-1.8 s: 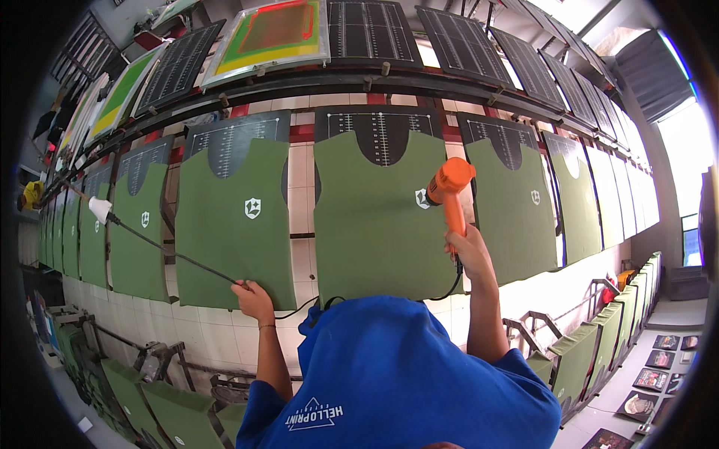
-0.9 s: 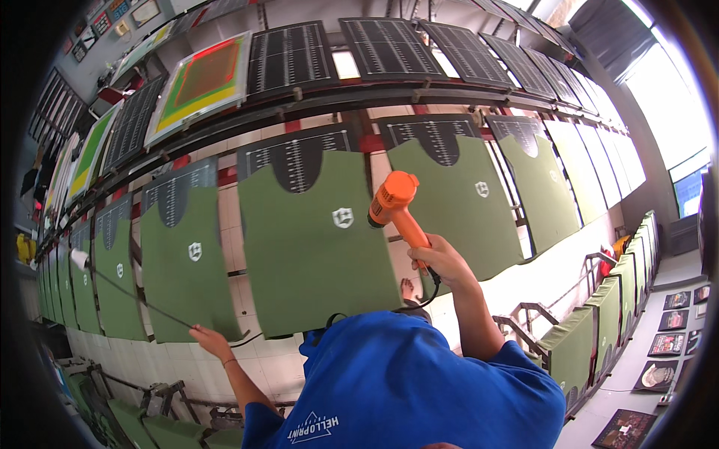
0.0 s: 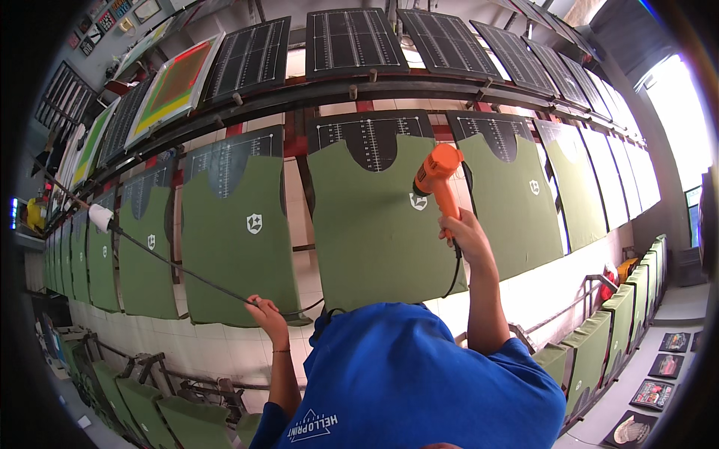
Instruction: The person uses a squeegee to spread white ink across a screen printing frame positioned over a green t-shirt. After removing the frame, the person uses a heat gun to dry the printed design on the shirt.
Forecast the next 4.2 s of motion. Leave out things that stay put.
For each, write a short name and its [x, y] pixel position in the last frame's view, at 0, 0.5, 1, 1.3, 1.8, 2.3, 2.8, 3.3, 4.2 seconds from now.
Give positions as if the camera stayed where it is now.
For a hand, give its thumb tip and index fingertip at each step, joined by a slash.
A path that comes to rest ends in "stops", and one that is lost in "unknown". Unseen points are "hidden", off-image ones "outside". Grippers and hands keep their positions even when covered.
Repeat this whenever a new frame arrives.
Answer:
orange heat gun: [439, 178] [440, 179] [438, 182] [438, 186] [443, 191] [441, 196] [461, 190] [567, 183] [562, 169]
black power cord with white plug: [200, 278] [201, 267] [202, 268] [207, 262] [206, 266] [204, 263] [200, 272] [291, 316] [354, 261]
left hand: [257, 298]/[261, 295] [254, 284]/[254, 284] [256, 281]/[255, 283] [256, 280]/[255, 282] [257, 280]/[255, 282] [258, 279]/[257, 281] [248, 291]/[248, 289] [346, 320]/[337, 313] [410, 277]/[404, 278]
right hand: [442, 218]/[441, 221] [443, 218]/[442, 218] [442, 224]/[442, 225] [441, 231]/[441, 228] [443, 236]/[444, 234] [443, 239]/[443, 240] [475, 235]/[471, 236] [568, 213]/[562, 211] [566, 198]/[564, 201]

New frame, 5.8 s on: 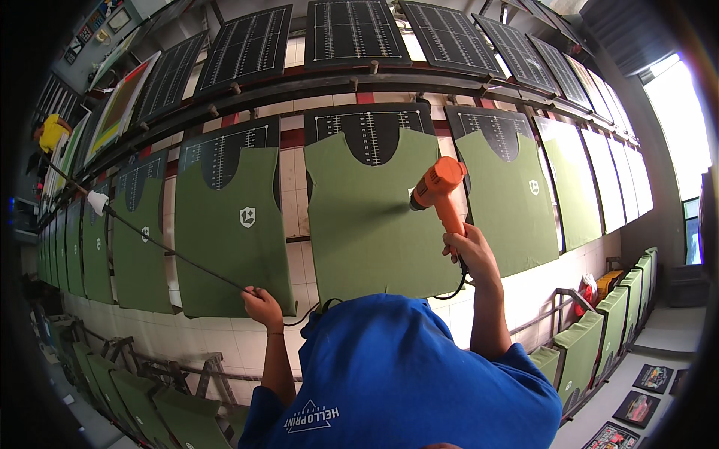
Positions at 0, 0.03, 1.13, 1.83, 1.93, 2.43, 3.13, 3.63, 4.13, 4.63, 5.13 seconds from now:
orange heat gun: [440, 191] [442, 191] [530, 191] [566, 171] [565, 170] [562, 170] [563, 175] [564, 178] stops
black power cord with white plug: [198, 266] [198, 266] [231, 298] [363, 267] [355, 269] [348, 255] [357, 252] [359, 249] [359, 252] [359, 242] [363, 233]
left hand: [257, 289]/[253, 290] [257, 289]/[253, 289] [293, 306]/[291, 303] [416, 275]/[412, 272] [404, 275]/[400, 273] [406, 270]/[400, 268] [411, 267]/[406, 266] [412, 266]/[407, 266] [413, 265]/[407, 264] [417, 259]/[413, 259] [420, 258]/[416, 259]
right hand: [446, 235]/[446, 236] [446, 236]/[446, 236] [535, 227]/[528, 225] [572, 200]/[568, 202] [570, 200]/[566, 201] [567, 201]/[562, 202] [570, 204]/[565, 204] [569, 210]/[565, 210] [571, 214]/[566, 212] [572, 212]/[569, 213] [569, 205]/[566, 208]

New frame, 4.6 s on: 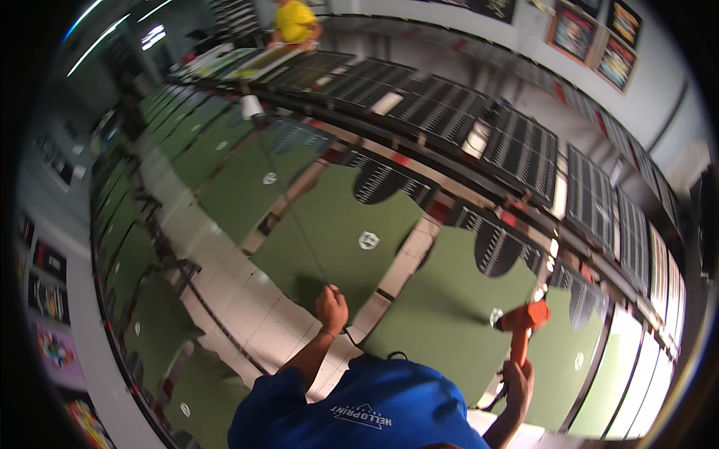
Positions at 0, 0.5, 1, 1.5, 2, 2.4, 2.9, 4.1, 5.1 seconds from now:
orange heat gun: [522, 326] [525, 324] [524, 313] [554, 344] [604, 372] [612, 356] [607, 351] [604, 359] [606, 364]
black power cord with white plug: [306, 240] [312, 236] [313, 236] [299, 248] [370, 350] [425, 354] [398, 322] stops
left hand: [337, 291]/[335, 289] [339, 292]/[336, 290] [340, 290]/[337, 289] [325, 297]/[322, 293] [399, 384]/[398, 375] [454, 387]/[452, 383] [425, 364]/[420, 359] [432, 366]/[427, 362] [429, 364]/[421, 361]
right hand: [511, 360]/[509, 361] [517, 353]/[514, 357] [511, 347]/[515, 335] [543, 379]/[541, 368] [590, 398]/[586, 394] [601, 381]/[597, 382] [596, 380]/[592, 380] [594, 387]/[591, 387] [596, 392]/[592, 391]

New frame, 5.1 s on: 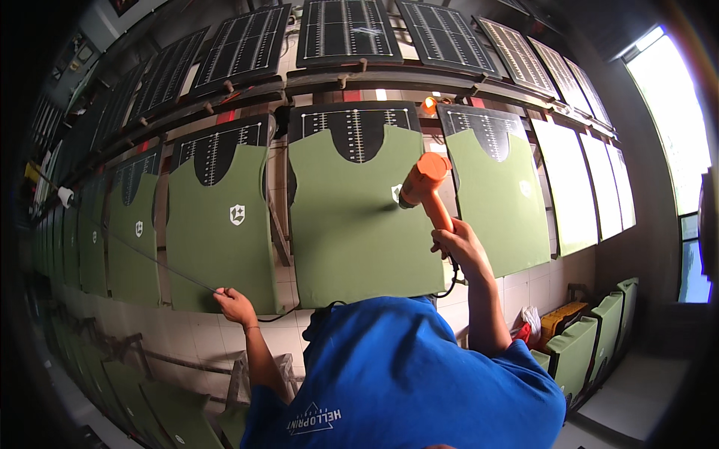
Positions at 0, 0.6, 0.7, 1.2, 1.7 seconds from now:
orange heat gun: [426, 187] [528, 188] [548, 186] [554, 174] [551, 172]
black power cord with white plug: [174, 272] [179, 301] [197, 309] [388, 270] [338, 254]
left hand: [226, 290]/[222, 290] [232, 314]/[229, 312] [247, 316]/[243, 313] [437, 273]/[433, 270] [398, 271]/[391, 271]
right hand: [434, 233]/[434, 232] [530, 222]/[525, 222] [545, 218]/[542, 218] [563, 203]/[558, 205] [558, 203]/[554, 203]

